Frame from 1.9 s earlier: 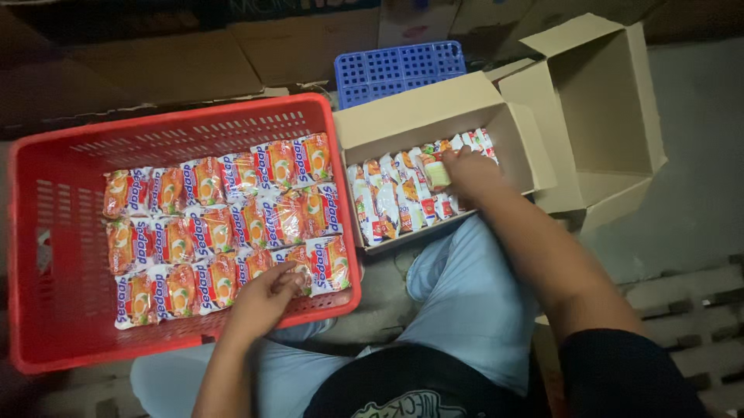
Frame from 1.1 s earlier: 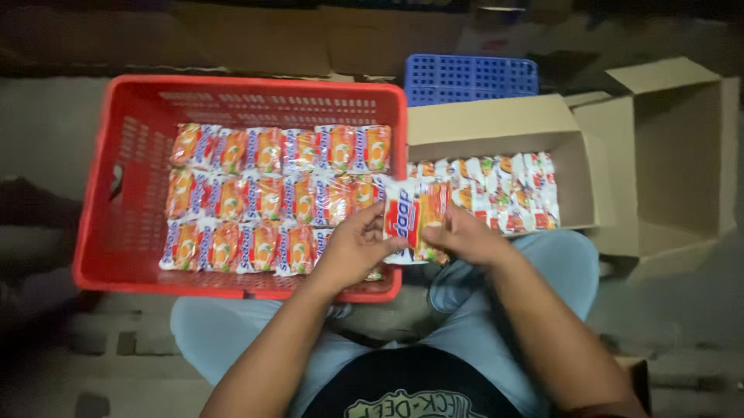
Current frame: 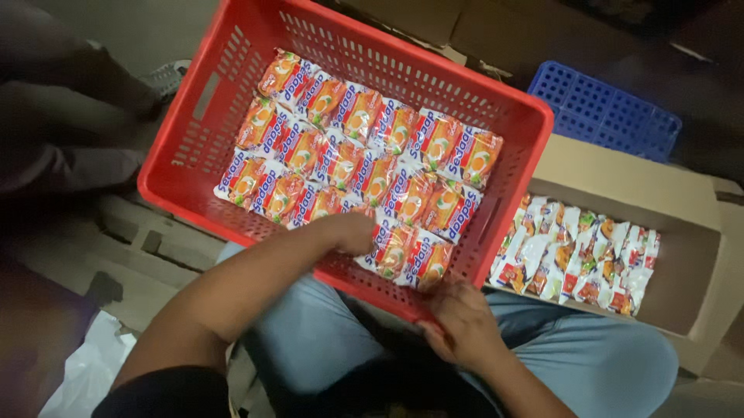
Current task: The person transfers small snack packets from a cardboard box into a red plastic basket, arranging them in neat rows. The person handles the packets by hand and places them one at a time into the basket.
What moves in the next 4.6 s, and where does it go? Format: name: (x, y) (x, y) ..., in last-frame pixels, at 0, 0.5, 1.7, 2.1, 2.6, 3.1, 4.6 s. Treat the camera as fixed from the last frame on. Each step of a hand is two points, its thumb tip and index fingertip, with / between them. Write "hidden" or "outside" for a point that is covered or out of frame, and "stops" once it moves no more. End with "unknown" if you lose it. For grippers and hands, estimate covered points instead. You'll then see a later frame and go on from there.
orange and white Sedaap packet: hidden hidden hidden (584, 269) (558, 333) (376, 232) (381, 150)
left hand: (374, 250)/(362, 249) (375, 250)/(355, 245) (418, 300)/(406, 298) (412, 280)/(417, 276) (523, 330)/(535, 282) (372, 243)/(366, 209) (372, 142)/(356, 131)
right hand: (422, 322)/(425, 304) (420, 322)/(429, 308) (568, 284)/(582, 285) (624, 289)/(624, 292) (605, 314)/(615, 321) (465, 291)/(468, 299) (436, 275)/(440, 246)

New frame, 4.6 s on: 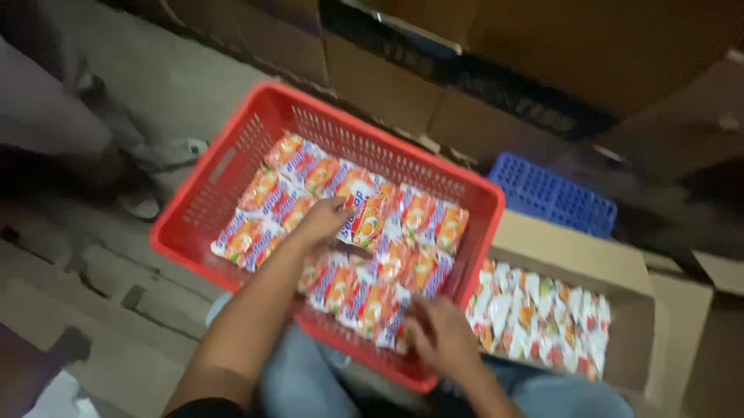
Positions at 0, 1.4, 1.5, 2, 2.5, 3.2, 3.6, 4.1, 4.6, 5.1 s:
orange and white Sedaap packet: (365, 214) (378, 194) stops
orange and white Sedaap packet: hidden hidden hidden (547, 321) (441, 326) (345, 234) (356, 237) stops
orange and white Sedaap packet: hidden hidden hidden hidden hidden hidden hidden (494, 311) (504, 338) (329, 234)
left hand: (358, 207)/(345, 198) (389, 335)/(398, 325) (389, 336)/(399, 329) (378, 300)/(385, 296) (436, 335)/(437, 289) (336, 232)/(327, 217) (350, 236)/(339, 220) (387, 302)/(389, 286) (445, 346)/(453, 300) (307, 248)/(300, 216)
right hand: (410, 322)/(414, 297) (517, 329)/(526, 328) (514, 340)/(527, 341) (592, 346)/(593, 341) (478, 319)/(481, 313) (401, 343)/(401, 326) (446, 326)/(447, 319) (504, 330)/(508, 336) (560, 336)/(552, 331) (426, 347)/(429, 334)

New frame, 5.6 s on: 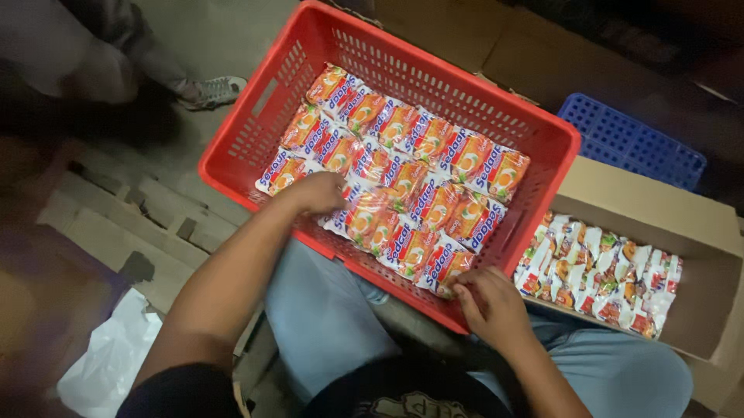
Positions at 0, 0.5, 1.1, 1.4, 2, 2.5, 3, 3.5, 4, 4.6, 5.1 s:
orange and white Sedaap packet: (358, 214) (373, 227) (375, 235) (375, 237) (378, 224) stops
orange and white Sedaap packet: hidden hidden hidden hidden hidden (603, 267) (480, 270) (449, 261) (344, 107) (385, 92) (404, 118)
left hand: (348, 206)/(333, 199) (369, 223)/(344, 226) (388, 234)/(380, 226) (389, 235)/(379, 228) (411, 243)/(411, 232) (406, 248)/(412, 237) (454, 275)/(461, 233) (449, 255)/(443, 233) (327, 107)/(327, 101) (374, 89)/(370, 87) (395, 109)/(378, 109)
right hand: (458, 287)/(457, 284) (457, 283)/(458, 281) (458, 285)/(459, 282) (458, 284)/(460, 280) (523, 283)/(536, 288) (660, 294)/(650, 290) (522, 283)/(516, 275) (494, 264)/(490, 260) (452, 277)/(448, 274) stops

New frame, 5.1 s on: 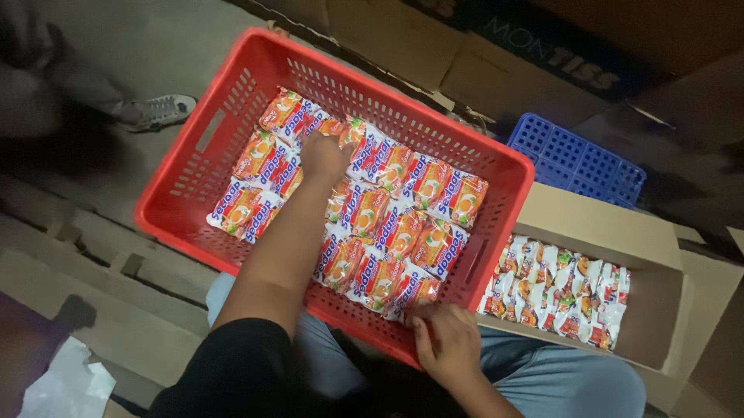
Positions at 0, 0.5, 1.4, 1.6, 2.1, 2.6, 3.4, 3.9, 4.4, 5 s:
orange and white Sedaap packet: hidden hidden hidden hidden hidden hidden (613, 296) (468, 262) (326, 186) (305, 207)
left hand: (353, 141)/(336, 140) (365, 184)/(353, 159) (443, 350)/(441, 328) (443, 348)/(440, 327) (446, 349)/(443, 327) (447, 348)/(440, 325) (444, 252)/(449, 247) (443, 255)/(440, 230) (307, 206)/(290, 189) (286, 216)/(280, 198)
right hand: (418, 322)/(418, 318) (419, 324)/(421, 322) (626, 285)/(630, 302) (586, 297)/(603, 292) (616, 298)/(612, 296) (631, 295)/(633, 288) (661, 314)/(667, 298) (512, 271)/(518, 251) (427, 299)/(435, 280) (428, 301)/(430, 293)

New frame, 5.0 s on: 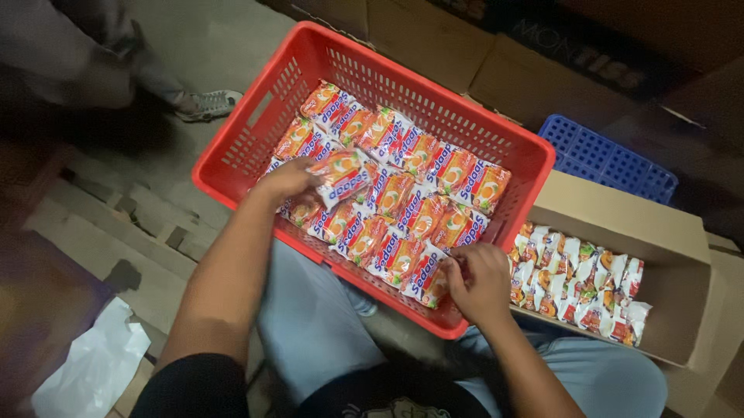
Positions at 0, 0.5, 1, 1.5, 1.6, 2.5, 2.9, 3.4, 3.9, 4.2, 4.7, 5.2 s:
orange and white Sedaap packet: (341, 176) (353, 177) (367, 174) (371, 173) (363, 173) stops
orange and white Sedaap packet: hidden hidden hidden hidden hidden hidden hidden (635, 274) (680, 287) (688, 301) (518, 318) (420, 290)
left hand: (324, 182)/(319, 168) (336, 198)/(334, 160) (355, 195)/(351, 153) (356, 193)/(363, 156) (363, 177)/(361, 162) (437, 290)/(430, 277) (434, 288)/(431, 280) (440, 285)/(438, 280) (443, 285)/(435, 277) (445, 288)/(444, 283) (467, 316)/(474, 262) (398, 296)/(404, 271)
right hand: (450, 261)/(452, 256) (453, 262)/(452, 258) (454, 261)/(453, 257) (451, 261)/(455, 258) (455, 267)/(455, 266) (709, 332)/(704, 324) (632, 283)/(639, 292) (625, 287)/(628, 286) (681, 301)/(675, 287) (705, 320)/(692, 301) (542, 313)/(533, 299) (481, 287)/(465, 274)

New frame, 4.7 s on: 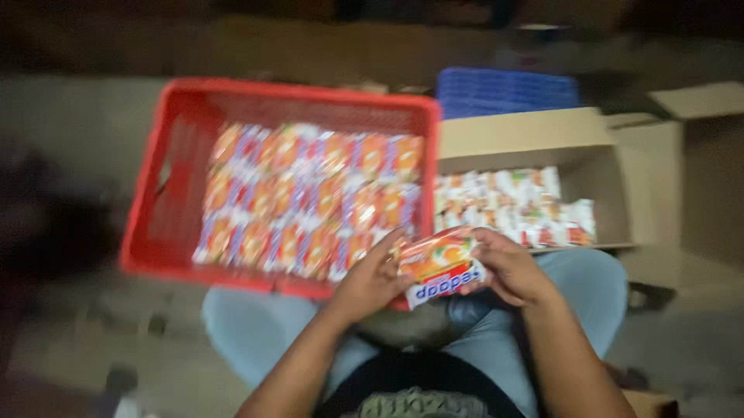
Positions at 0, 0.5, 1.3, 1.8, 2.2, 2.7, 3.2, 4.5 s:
orange and white Sedaap packet: (442, 266) (364, 275) (256, 234) (262, 246) (280, 246) stops
left hand: (408, 283)/(398, 233) (339, 292)/(335, 268) (244, 245)/(227, 233) (260, 246)/(238, 254) (269, 245)/(254, 241) (261, 253)/(257, 245) (382, 271)/(377, 259) (386, 269)/(383, 262)
right hand: (474, 252)/(464, 243) (414, 252)/(402, 247) (363, 284)/(363, 279) (364, 280)/(363, 277) (361, 280)/(361, 278) (369, 282)/(369, 275) (446, 251)/(436, 251) (556, 186)/(560, 191)

